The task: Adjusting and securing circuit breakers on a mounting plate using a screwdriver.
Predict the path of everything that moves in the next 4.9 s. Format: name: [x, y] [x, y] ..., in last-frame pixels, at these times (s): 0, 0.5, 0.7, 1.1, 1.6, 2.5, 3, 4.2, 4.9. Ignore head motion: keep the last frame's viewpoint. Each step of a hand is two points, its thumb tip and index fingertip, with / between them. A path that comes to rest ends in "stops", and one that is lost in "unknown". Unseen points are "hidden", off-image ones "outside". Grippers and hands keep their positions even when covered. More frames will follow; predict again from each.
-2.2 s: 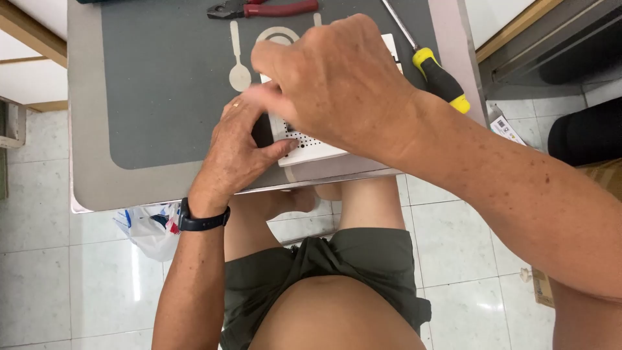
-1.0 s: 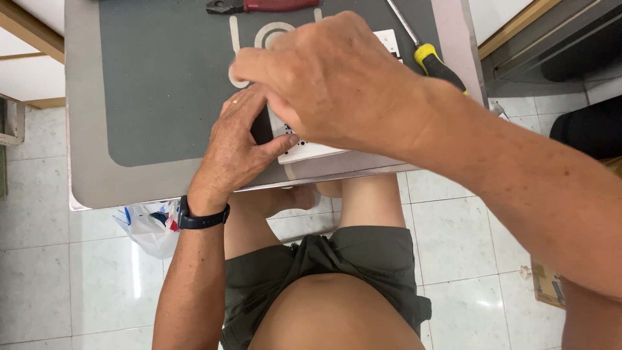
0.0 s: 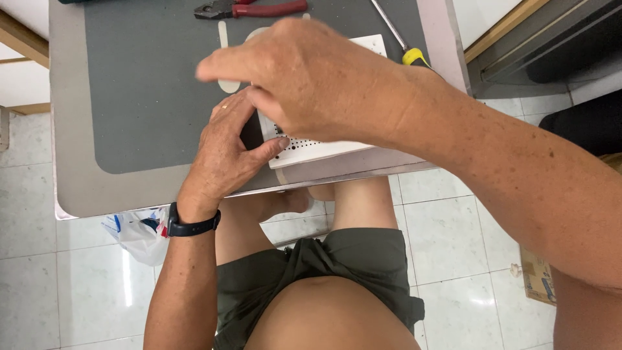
small black precision screwdriver with blue cap: hidden [269, 91] [269, 88] [269, 81] hidden hidden hidden [281, 95] [278, 94]
left hand: [283, 139]/[277, 107] [284, 141]/[271, 95] [281, 140]/[276, 113] [280, 139]/[272, 110] [280, 142]/[272, 94] [271, 132]/[277, 114] [262, 133]/[272, 103] [260, 136]/[274, 102] [263, 134]/[268, 85]
right hand: [263, 89]/[220, 80] [267, 89]/[201, 69] [244, 86]/[239, 80] [240, 88]/[259, 76] [219, 104]/[274, 64] [285, 84]/[233, 79] [263, 72]/[267, 69] [264, 78]/[236, 62] [282, 90]/[213, 53]

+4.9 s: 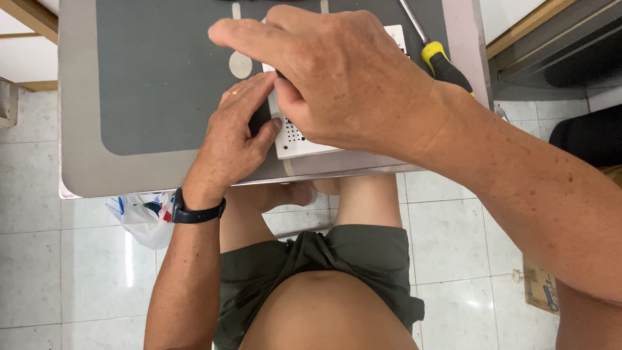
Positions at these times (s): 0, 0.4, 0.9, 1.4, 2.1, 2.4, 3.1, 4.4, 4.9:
small black precision screwdriver with blue cap: [290, 81] [289, 81] [292, 77] [295, 78] hidden hidden [294, 79] [314, 115] [320, 113]
left hand: [272, 124]/[279, 72] [268, 127]/[288, 78] [271, 127]/[284, 85] [274, 128]/[280, 76] stops
right hand: [295, 78]/[224, 33] [286, 69]/[229, 22] [279, 67]/outside [269, 77]/[241, 27] [300, 80]/[232, 48] [292, 64]/[279, 48] [306, 81]/[233, 34] [325, 110]/[269, 63] [332, 107]/[278, 65]

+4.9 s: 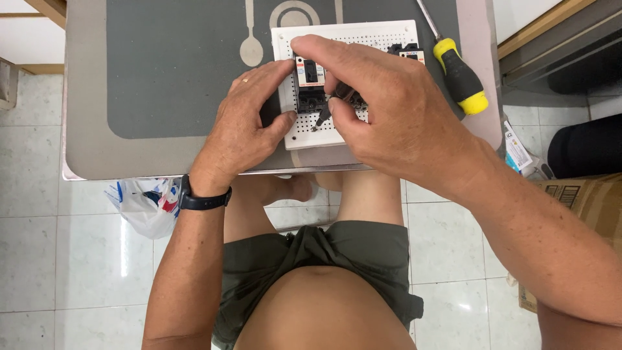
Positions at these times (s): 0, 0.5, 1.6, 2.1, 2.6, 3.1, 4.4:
small black precision screwdriver with blue cap: [335, 99] [333, 100] [393, 168] [463, 181] [430, 85] [406, 88] hidden
left hand: [287, 116]/[293, 61] [288, 118]/[294, 59] [292, 112]/[287, 52] [290, 114]/[299, 22] [288, 78]/[308, 37] [294, 72]/[308, 37] [316, 121]/[328, 40]
right hand: [347, 93]/[297, 46] [341, 98]/[290, 53] [411, 172]/[436, 150] [489, 157]/[500, 142] [429, 72]/[446, 76] [390, 68]/[416, 84] [389, 49]/[357, 34]

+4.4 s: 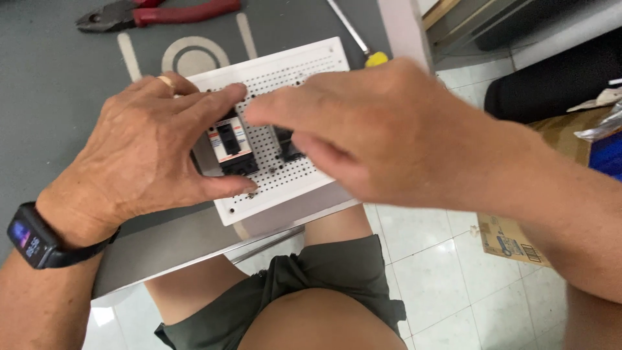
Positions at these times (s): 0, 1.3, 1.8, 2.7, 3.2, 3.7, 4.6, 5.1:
white perforated mounting plate with three circuit breakers: [282, 129] [288, 137] [284, 131] [281, 137] [287, 138] [287, 138] [282, 143] [299, 137]
small black precision screwdriver with blue cap: hidden [305, 139] [294, 133] [306, 155] [313, 151] [330, 155] [328, 145] [370, 225]
left hand: [250, 186]/[237, 91] [256, 159]/[200, 93] [262, 173]/[199, 95] [267, 182]/[214, 106] [266, 183]/[218, 110] [265, 184]/[217, 109] [265, 184]/[225, 118] [276, 185]/[240, 137]
right hand: [309, 125]/[262, 120] [277, 140]/[246, 128] [278, 130]/[265, 118] [324, 155]/[250, 128] [305, 148]/[247, 121] [314, 150]/[265, 122] [316, 128]/[296, 106] [354, 206]/[335, 199]

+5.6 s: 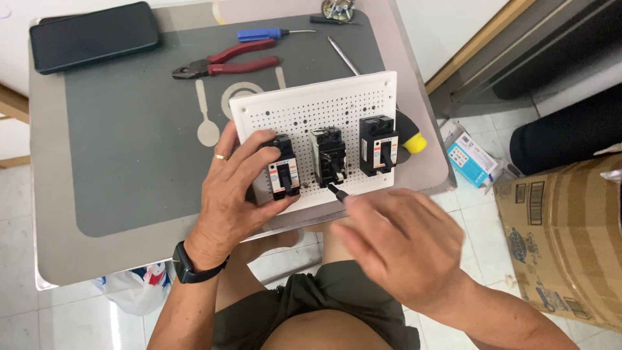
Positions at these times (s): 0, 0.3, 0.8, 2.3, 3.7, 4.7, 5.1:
small black precision screwdriver with blue cap: [356, 210] [362, 218] [353, 219] [314, 141] hidden hidden hidden
left hand: [299, 186]/[276, 152] [299, 187]/[276, 152] [300, 189]/[276, 155] [291, 186]/[263, 134] [295, 188]/[256, 124] [292, 186]/[266, 133] [292, 187]/[265, 134]
right hand: [342, 218]/[349, 205] [349, 220]/[337, 212] [350, 220]/[322, 222] [312, 137]/[296, 121] [312, 146]/[292, 132] [306, 131]/[315, 126] [317, 120]/[324, 126]

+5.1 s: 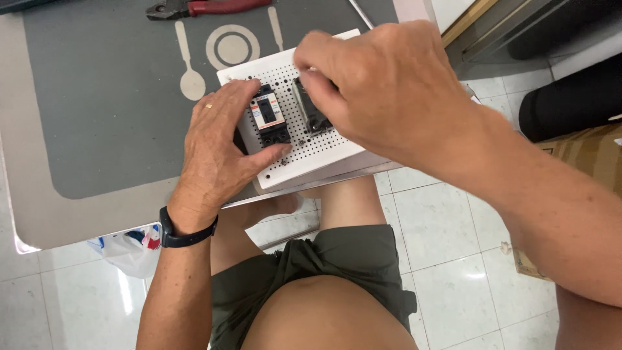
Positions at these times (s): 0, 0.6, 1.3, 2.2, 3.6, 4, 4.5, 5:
small black precision screwdriver with blue cap: hidden [322, 87] hidden [307, 88] hidden [320, 83] [341, 79] [321, 76]
left hand: [288, 147]/[256, 83] [284, 150]/[247, 73] [285, 149]/[247, 74] [284, 151]/[251, 77] [280, 140]/[253, 76] [270, 104]/[238, 53] [342, 78]/[361, 54] [339, 81]/[342, 40]
right hand: [315, 62]/[324, 68] [308, 78]/[300, 66] [293, 92]/[294, 70] [296, 90]/[301, 72] [297, 90]/[324, 82] [285, 80]/[282, 29] [389, 174]/[386, 153] [370, 94]/[382, 56]

